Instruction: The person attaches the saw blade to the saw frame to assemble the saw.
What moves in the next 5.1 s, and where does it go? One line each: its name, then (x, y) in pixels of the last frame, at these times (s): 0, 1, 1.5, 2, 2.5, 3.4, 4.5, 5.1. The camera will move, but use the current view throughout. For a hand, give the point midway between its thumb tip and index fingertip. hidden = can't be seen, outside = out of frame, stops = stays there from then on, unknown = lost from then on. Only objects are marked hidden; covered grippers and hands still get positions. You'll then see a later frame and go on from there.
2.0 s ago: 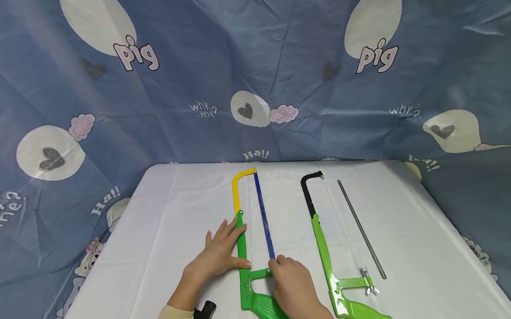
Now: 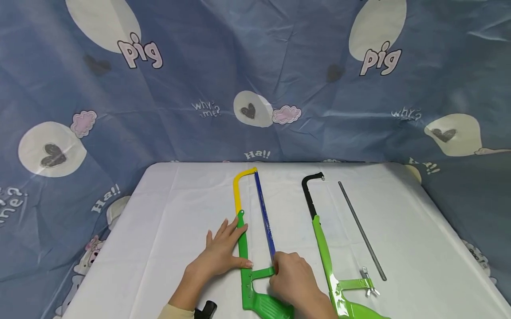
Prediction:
yellow and green hacksaw with blue blade: hidden (248, 244) (249, 243) (253, 245) (251, 244) (244, 248) (235, 252) (242, 249)

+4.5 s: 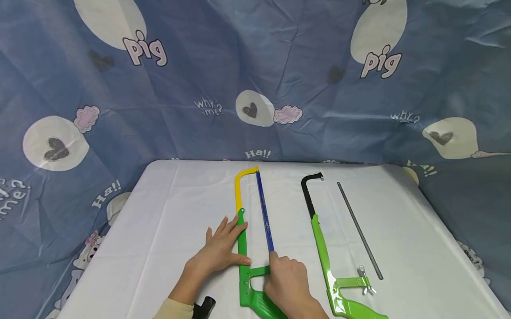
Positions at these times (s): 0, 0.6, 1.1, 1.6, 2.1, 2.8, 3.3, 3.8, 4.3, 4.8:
yellow and green hacksaw with blue blade: (243, 242) (247, 240) (248, 238) (248, 238) (252, 238) (258, 239) (270, 238) (281, 236) stops
right hand: (268, 272) (273, 272) (274, 272) (272, 271) (271, 269) (273, 274) (274, 275) (274, 263) (288, 248) (309, 241)

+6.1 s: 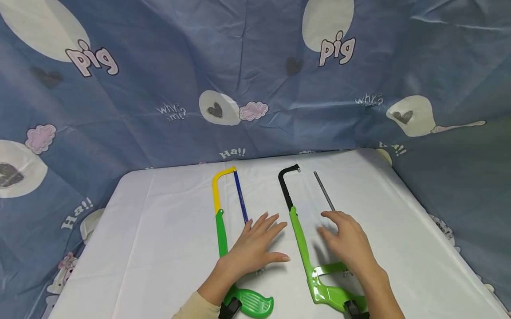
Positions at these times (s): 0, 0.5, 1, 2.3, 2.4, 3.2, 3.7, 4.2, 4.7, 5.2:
gray saw blade: (330, 204) (330, 204) (330, 204) (330, 204) (330, 204) (336, 213) (337, 213) (337, 214) (334, 211) (331, 207)
right hand: (315, 221) (326, 218) (328, 219) (340, 227) (341, 228) (343, 239) (345, 241) (349, 243) (339, 231) (334, 225)

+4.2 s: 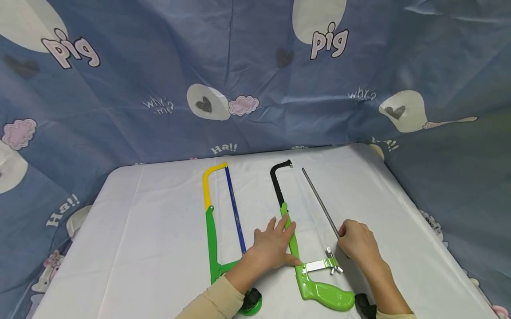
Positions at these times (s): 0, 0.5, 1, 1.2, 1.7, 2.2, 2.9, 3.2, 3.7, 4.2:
gray saw blade: (326, 213) (323, 209) (321, 205) (317, 204) (312, 204) (311, 204) stops
right hand: (338, 240) (329, 228) (324, 222) (321, 221) (317, 222) (315, 223) (313, 231) (315, 236) stops

